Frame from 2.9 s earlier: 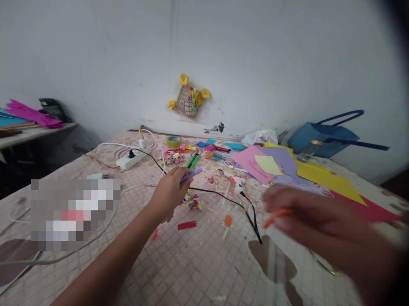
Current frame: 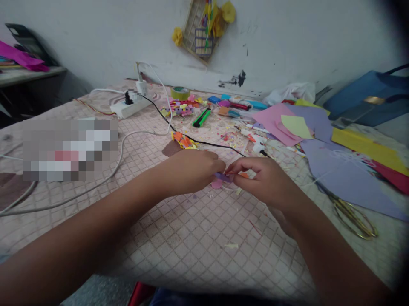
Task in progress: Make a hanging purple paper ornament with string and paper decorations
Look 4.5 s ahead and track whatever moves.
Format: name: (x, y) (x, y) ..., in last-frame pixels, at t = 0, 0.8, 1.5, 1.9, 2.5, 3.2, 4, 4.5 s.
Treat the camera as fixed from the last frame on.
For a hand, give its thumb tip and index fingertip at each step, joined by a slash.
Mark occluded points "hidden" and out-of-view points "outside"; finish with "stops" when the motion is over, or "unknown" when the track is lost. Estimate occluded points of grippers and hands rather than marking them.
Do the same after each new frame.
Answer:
right hand: (235, 177)/(230, 180) (236, 178)/(230, 182) (236, 181)/(226, 184) (234, 181)/(227, 185) (232, 183)/(227, 184) (238, 180)/(228, 180) (234, 173)/(227, 171) (238, 164)/(235, 162)

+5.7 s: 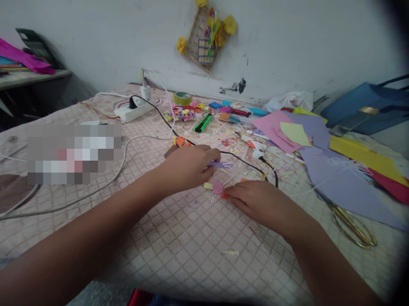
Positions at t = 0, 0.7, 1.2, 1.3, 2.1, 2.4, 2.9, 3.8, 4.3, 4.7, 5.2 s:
folded purple paper strip: (219, 165) (224, 168) (224, 169) (224, 169) (225, 172) (227, 172) (226, 171) (225, 172) (222, 172) (220, 172) (219, 167)
orange paper piece with white string and paper cutouts: (225, 195) (247, 168) (242, 169) (240, 171) (239, 171) (243, 167) (240, 167) (241, 171) (233, 169) stops
left hand: (214, 168)/(216, 165) (217, 170)/(218, 168) (216, 170)/(218, 170) (216, 170)/(218, 169) (218, 173)/(220, 171) (218, 172)/(219, 171) (217, 173)/(219, 172) (221, 175)/(223, 173) (222, 175)/(225, 175) (221, 175)/(225, 174) (220, 171)/(225, 170)
right hand: (230, 197)/(224, 202) (248, 167)/(247, 175) (243, 168)/(242, 172) (243, 168)/(242, 167) (242, 172)/(237, 166) (244, 170)/(241, 166) (248, 170)/(241, 162) (244, 176)/(240, 173) (242, 182)/(229, 175) (238, 182)/(230, 180) (236, 181)/(232, 177)

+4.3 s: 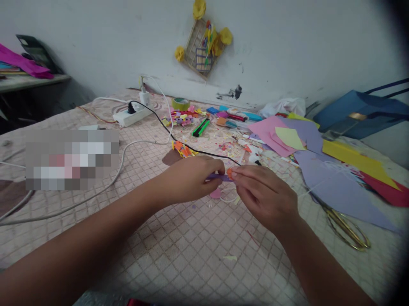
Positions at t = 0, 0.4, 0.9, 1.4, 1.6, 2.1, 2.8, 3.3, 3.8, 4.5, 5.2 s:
folded purple paper strip: (219, 177) (217, 177) (217, 172) (218, 164) (222, 162) (224, 178) (237, 163) (235, 166) (235, 171) (226, 179) (228, 177)
orange paper piece with white string and paper cutouts: (230, 173) (229, 173) (230, 171) (233, 160) (233, 154) (233, 158) (232, 167) (230, 169) (231, 174) stops
left hand: (219, 180)/(223, 179) (218, 179)/(222, 178) (217, 176)/(222, 174) (223, 168)/(224, 159) (230, 166)/(228, 166) (240, 172)/(231, 169) (241, 172)/(233, 173) (237, 174)/(227, 177) (240, 179)/(224, 182) (243, 184)/(226, 186) (242, 182)/(224, 183)
right hand: (238, 186)/(226, 179) (235, 186)/(227, 184) (233, 185)/(229, 181) (248, 176)/(251, 179) (229, 179)/(230, 179) (220, 186)/(223, 186) (250, 176)/(261, 159) (247, 179)/(245, 176) (250, 180)/(250, 177) (251, 174)/(250, 175) (250, 177)/(245, 169)

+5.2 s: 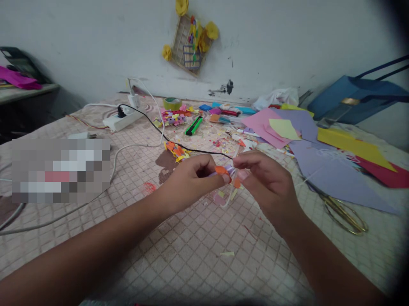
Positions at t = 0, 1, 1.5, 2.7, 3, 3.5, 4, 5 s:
folded purple paper strip: (217, 173) (198, 184) (197, 189) (210, 157) (211, 162) (220, 177) (161, 170) (205, 143)
orange paper piece with white string and paper cutouts: (222, 171) (214, 163) (208, 158) (207, 158) (212, 169) (219, 185) (219, 189) (233, 167)
left hand: (231, 177)/(215, 180) (207, 156)/(212, 172) (217, 163)/(210, 170) (216, 163)/(207, 164) (211, 171)/(209, 167) (214, 184)/(215, 178) (217, 184)/(218, 181) (212, 149)/(208, 153)
right hand: (239, 172)/(233, 164) (237, 170)/(231, 163) (221, 181)/(219, 168) (225, 179)/(221, 168) (230, 173)/(232, 174) (239, 164)/(235, 166) (229, 176)/(225, 175) (237, 167)/(237, 171)

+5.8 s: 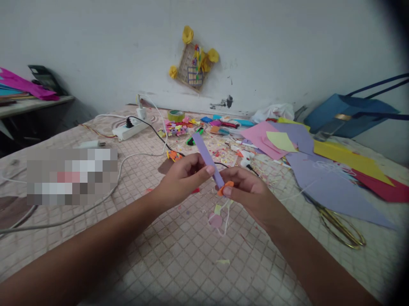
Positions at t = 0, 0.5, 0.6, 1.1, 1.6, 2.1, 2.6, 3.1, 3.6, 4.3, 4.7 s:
folded purple paper strip: (208, 159) (220, 151) (223, 150) (277, 129) (326, 90) (318, 111) (277, 123) (258, 116) (268, 75) (299, 75) (299, 52)
orange paper piece with white string and paper cutouts: (226, 188) (231, 183) (232, 183) (256, 175) (276, 160) (277, 152) (255, 172) (246, 172) (238, 154) (253, 150) (251, 133)
left hand: (217, 167)/(210, 174) (219, 174)/(216, 166) (218, 175)/(217, 167) (228, 203)/(230, 192) (234, 211)/(238, 206) (237, 214)/(241, 202) (243, 216)/(237, 188) (244, 208)/(237, 192) (233, 190)/(238, 196) (240, 196)/(243, 200) (240, 211)/(243, 196)
right hand: (222, 191)/(220, 178) (226, 182)/(224, 173) (228, 181)/(226, 172) (255, 172)/(250, 159) (277, 153)/(280, 145) (284, 149)/(293, 143) (257, 171)/(275, 151) (244, 174)/(252, 151) (235, 155)/(239, 138) (251, 147)/(255, 135) (254, 132)/(256, 122)

